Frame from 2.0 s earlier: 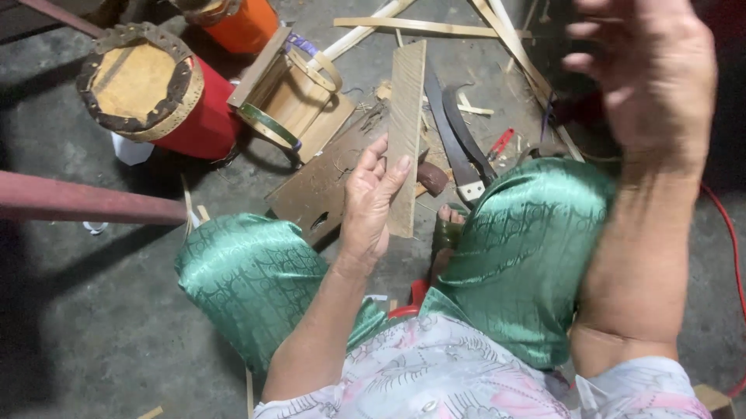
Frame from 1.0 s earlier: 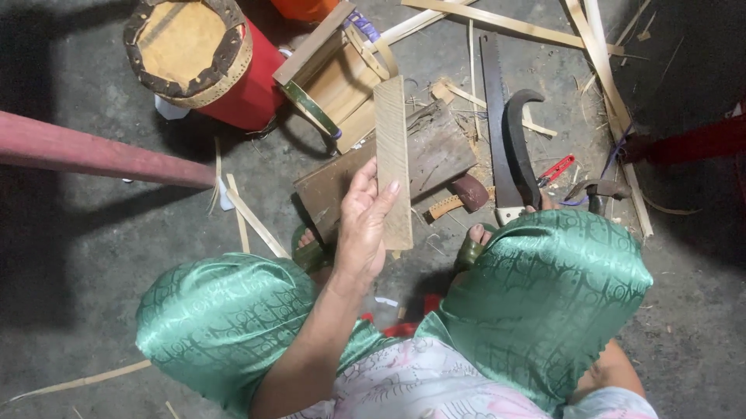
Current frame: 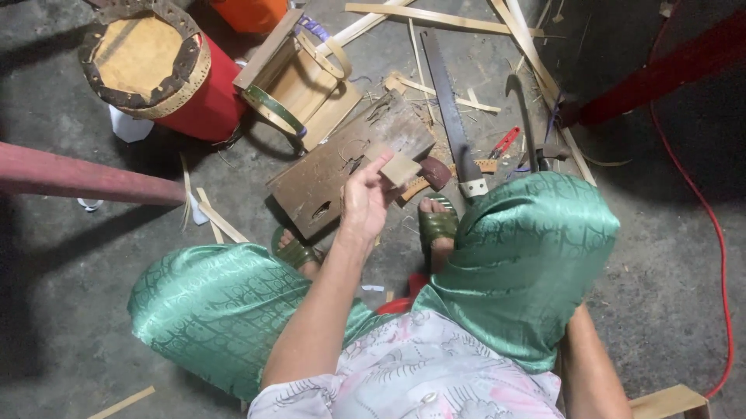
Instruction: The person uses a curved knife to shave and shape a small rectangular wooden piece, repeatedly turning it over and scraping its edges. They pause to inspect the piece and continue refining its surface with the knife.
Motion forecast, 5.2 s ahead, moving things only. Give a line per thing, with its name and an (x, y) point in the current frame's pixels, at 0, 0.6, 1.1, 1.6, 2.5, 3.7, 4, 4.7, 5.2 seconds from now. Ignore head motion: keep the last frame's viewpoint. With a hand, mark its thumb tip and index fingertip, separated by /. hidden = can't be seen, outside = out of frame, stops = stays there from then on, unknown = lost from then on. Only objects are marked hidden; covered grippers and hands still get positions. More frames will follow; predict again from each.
small rectangular wooden piece: (393, 164) (387, 120) (405, 110) (419, 101) stops
curved knife with wooden handle: (532, 157) (476, 161) (454, 145) (447, 132) (439, 139) (439, 141) (442, 138) (442, 144) (425, 151)
left hand: (380, 177)/(385, 153) (401, 134)/(395, 139) (403, 121)/(405, 105) (410, 108)/(411, 106) (413, 116)/(414, 117) (412, 116)/(412, 117) stops
right hand: (510, 222)/(506, 211) (486, 195)/(484, 180) (465, 175)/(458, 160) (471, 166)/(461, 150) (464, 169)/(455, 152) (462, 171)/(452, 156) (463, 168)/(454, 153) (461, 172)/(452, 159) (460, 186)/(452, 170)

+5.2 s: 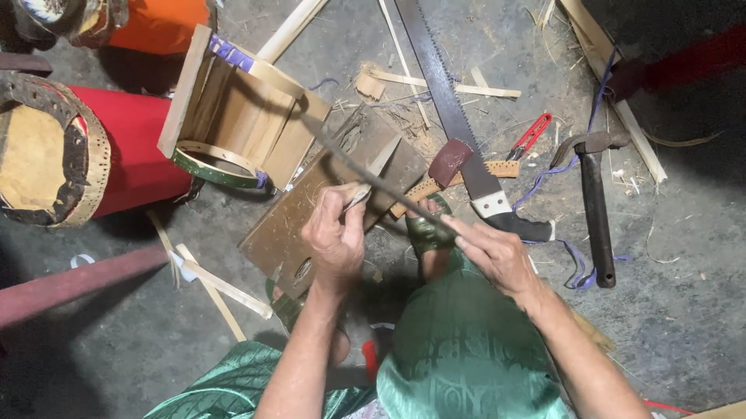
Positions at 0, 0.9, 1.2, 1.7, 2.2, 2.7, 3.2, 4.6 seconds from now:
small rectangular wooden piece: (372, 173) (371, 176) (372, 173) (369, 174) (358, 177) (303, 184) (347, 173) (367, 175)
curved knife with wooden handle: (408, 204) (433, 186) (436, 185) (426, 191) (429, 173) (512, 138) (522, 134) (532, 150)
maroon sandpaper with white backing: (449, 162) (449, 162) (449, 162) (449, 162) (449, 162) (449, 162) (449, 162) (374, 142)
left hand: (363, 194)/(364, 197) (360, 192)/(363, 195) (361, 192)/(363, 194) (357, 187)/(362, 193) (351, 186)/(349, 188) (252, 208)/(242, 208) (302, 202)/(289, 191) (345, 198)/(341, 197)
right hand: (460, 243)/(447, 221) (462, 217)/(451, 200) (460, 211)/(451, 193) (452, 217)/(439, 196) (453, 203)/(446, 184) (522, 158)/(525, 132) (520, 162)/(533, 129) (368, 163)/(366, 154)

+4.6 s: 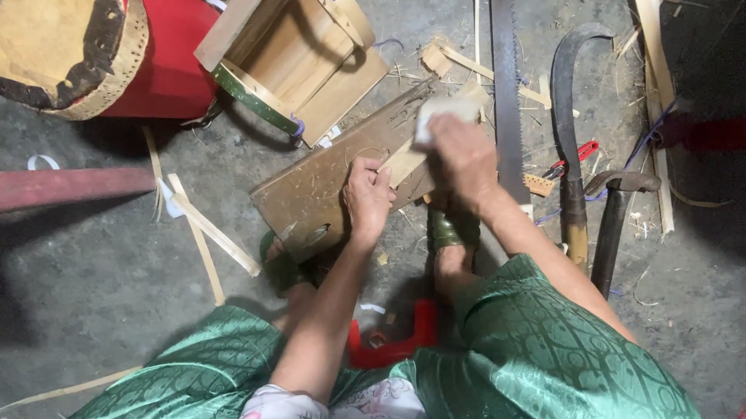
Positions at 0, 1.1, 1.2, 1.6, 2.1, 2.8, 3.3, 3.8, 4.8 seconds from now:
small rectangular wooden piece: (414, 151) (438, 123) (415, 150) (418, 145) (412, 155) (433, 129) (445, 135) (432, 145) (457, 124)
maroon sandpaper with white backing: (443, 119) (408, 158) (435, 121) (449, 108) (440, 111) (515, 77) (519, 84) (474, 107) (438, 143)
left hand: (384, 170)/(379, 167) (381, 172)/(385, 171) (380, 173)/(383, 172) (382, 172)/(384, 171) (381, 172)/(384, 170) (405, 191)/(387, 165) (403, 186)/(410, 170) (393, 173)/(389, 168) (388, 178)/(387, 172)
right hand: (425, 139)/(426, 129) (402, 184)/(397, 174) (432, 144)/(427, 134) (405, 185)/(397, 175) (426, 135)/(423, 128) (509, 78)/(505, 64) (516, 81)/(510, 86) (459, 127)/(457, 116) (436, 159)/(426, 142)

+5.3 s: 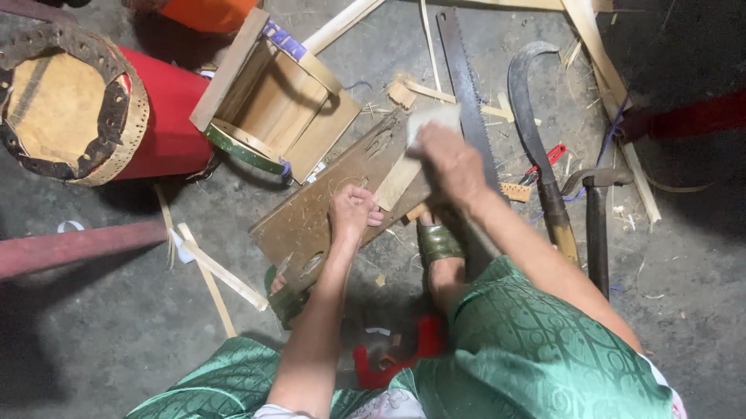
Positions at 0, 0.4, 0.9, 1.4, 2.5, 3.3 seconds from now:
small rectangular wooden piece: (407, 168) (425, 137) (402, 175) (416, 160) (382, 150) (402, 167)
maroon sandpaper with white backing: (432, 127) (410, 154) (422, 137) (463, 108) (497, 126) (441, 130)
left hand: (367, 200)/(366, 195) (368, 200)/(367, 194) (369, 203)/(368, 197) (392, 192)/(377, 196) (328, 129)/(322, 132) (369, 201)/(357, 191)
right hand: (418, 151)/(414, 141) (405, 173)/(399, 165) (418, 159)/(414, 154) (461, 122)/(465, 103) (501, 129)/(500, 121) (431, 152)/(424, 142)

